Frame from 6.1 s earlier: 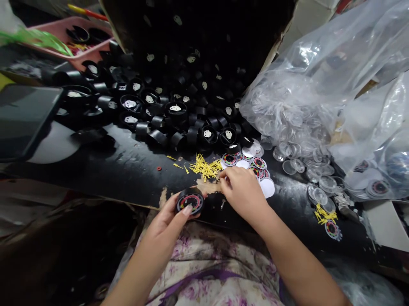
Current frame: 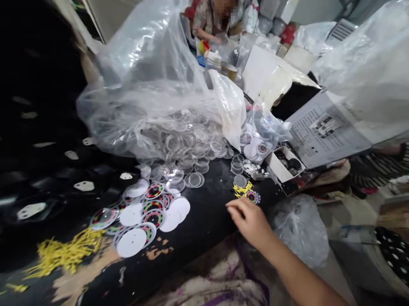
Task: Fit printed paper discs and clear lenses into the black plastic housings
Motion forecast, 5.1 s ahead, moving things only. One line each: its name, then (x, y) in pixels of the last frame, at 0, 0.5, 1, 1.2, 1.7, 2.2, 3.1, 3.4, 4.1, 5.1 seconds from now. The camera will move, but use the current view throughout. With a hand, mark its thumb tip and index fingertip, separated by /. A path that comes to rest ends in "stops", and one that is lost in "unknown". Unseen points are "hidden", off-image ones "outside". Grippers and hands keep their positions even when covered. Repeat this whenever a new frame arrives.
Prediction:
printed paper disc: hidden hidden hidden hidden hidden hidden (102, 268) (102, 268) (102, 268) (117, 267)
right hand: (226, 209)/(223, 208) (234, 193)/(237, 178) (223, 168)/(226, 157) (212, 161)/(222, 148) (192, 157)/(198, 144) (189, 201)/(185, 193) (141, 247)/(138, 233) (109, 281)/(103, 272) (100, 282)/(94, 255) (117, 265)/(108, 260)

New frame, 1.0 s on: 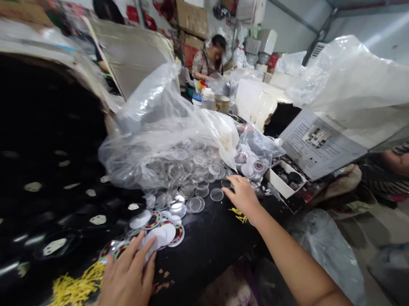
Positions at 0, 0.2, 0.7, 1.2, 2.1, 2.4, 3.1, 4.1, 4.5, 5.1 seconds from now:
printed paper disc: hidden hidden hidden hidden (108, 305) (108, 305) (108, 305) (121, 304) outside outside
right hand: (222, 190)/(224, 179) (212, 185)/(221, 170) (193, 183)/(200, 170) (188, 228)/(187, 220) (143, 280)/(142, 265) outside outside/(102, 290) (122, 301)/(114, 296) outside outside/(113, 304)

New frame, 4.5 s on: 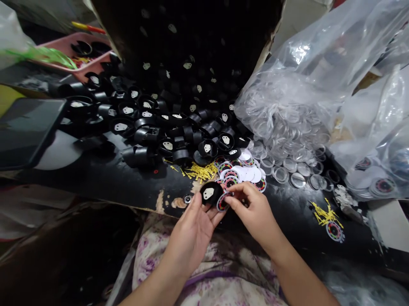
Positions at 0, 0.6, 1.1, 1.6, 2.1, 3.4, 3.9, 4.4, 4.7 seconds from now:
black plastic housing: (211, 194) (221, 198) (186, 192) (179, 195) (187, 197) (186, 186) (215, 189) (190, 189) (175, 192)
printed paper disc: (224, 201) (224, 200) (187, 192) (180, 195) (188, 198) (186, 187) (216, 192) (190, 190) (175, 193)
yellow pointer needle: hidden hidden hidden hidden hidden (209, 193) (214, 196) (317, 208) hidden
left hand: (200, 188)/(214, 182) (218, 202)/(222, 190) (188, 191)/(191, 185) (179, 196)/(183, 187) (187, 195)/(190, 190) (192, 185)/(195, 178) (213, 192)/(212, 181) (194, 190)/(191, 183) (180, 192)/(182, 186)
right hand: (227, 198)/(226, 193) (225, 193)/(235, 197) (218, 175)/(213, 167) (219, 185)/(210, 176) (220, 180)/(215, 177) (217, 192)/(217, 196) (220, 196)/(219, 203) (312, 210)/(315, 217) (232, 194)/(223, 195)

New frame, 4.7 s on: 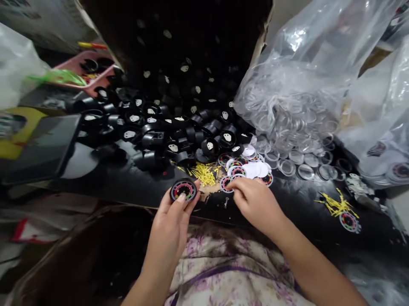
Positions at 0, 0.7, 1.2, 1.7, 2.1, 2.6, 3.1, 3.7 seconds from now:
black plastic housing: (183, 190) (194, 187) (213, 187) (215, 192) (218, 193) (225, 193) (233, 194) (222, 187)
printed paper disc: (183, 191) (194, 188) (214, 189) (217, 195) (219, 195) (225, 194) (234, 195) (222, 187)
yellow pointer needle: hidden hidden (213, 192) (217, 198) (219, 197) (227, 196) (234, 195) (221, 187)
left hand: (188, 190)/(190, 184) (193, 188)/(196, 181) (215, 191)/(214, 179) (218, 197)/(218, 189) (218, 197)/(219, 185) (223, 192)/(226, 185) (227, 192)/(231, 185) (212, 184)/(224, 180)
right hand: (238, 189)/(230, 191) (212, 185)/(216, 188) (220, 192)/(220, 197) (223, 197)/(228, 206) (224, 199)/(228, 206) (231, 193)/(231, 198) (273, 156)/(273, 154) (243, 189)/(233, 179)

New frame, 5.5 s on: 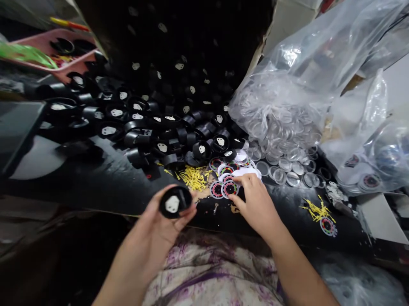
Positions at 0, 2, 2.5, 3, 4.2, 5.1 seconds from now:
black plastic housing: (175, 201) hidden hidden hidden (213, 200) (179, 203)
printed paper disc: (230, 188) (335, 224) hidden hidden (329, 228) (329, 228)
printed paper disc: hidden hidden hidden hidden (216, 202) (179, 204)
right hand: (231, 194)/(232, 180) (331, 220)/(334, 212) (320, 218)/(323, 204) (314, 212)/(309, 207) (224, 196)/(222, 196) (207, 181)/(207, 183)

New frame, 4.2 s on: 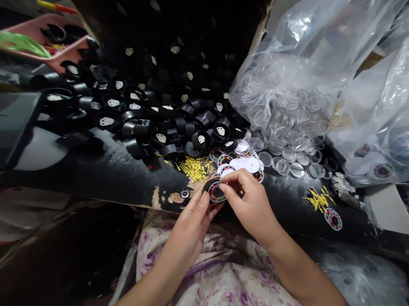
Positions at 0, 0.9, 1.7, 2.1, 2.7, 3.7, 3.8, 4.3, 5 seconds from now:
black plastic housing: (215, 190) (181, 193) (191, 183) (209, 181) (209, 187) (218, 186) (225, 192) (231, 187) (207, 209)
printed paper disc: (218, 192) (181, 193) (191, 183) (210, 183) (211, 192) (219, 187) (226, 194) (231, 188) (208, 212)
yellow pointer needle: hidden hidden hidden (210, 186) (211, 194) (219, 187) (226, 193) (231, 187) hidden
clear plastic lens: hidden hidden hidden hidden hidden hidden (267, 157) (234, 186) (208, 213)
left hand: (209, 189)/(214, 179) (180, 191)/(184, 183) (191, 184)/(196, 176) (210, 183)/(209, 173) (212, 192)/(213, 183) (219, 190)/(218, 177) (222, 192)/(221, 180) (220, 183)/(231, 179) (201, 211)/(202, 194)
right hand: (226, 186)/(224, 186) (209, 171)/(209, 174) (212, 186)/(213, 187) (217, 187)/(217, 193) (218, 193)/(222, 203) (256, 168)/(254, 166) (265, 162)/(264, 154) (246, 180)/(238, 170) (216, 182)/(218, 193)

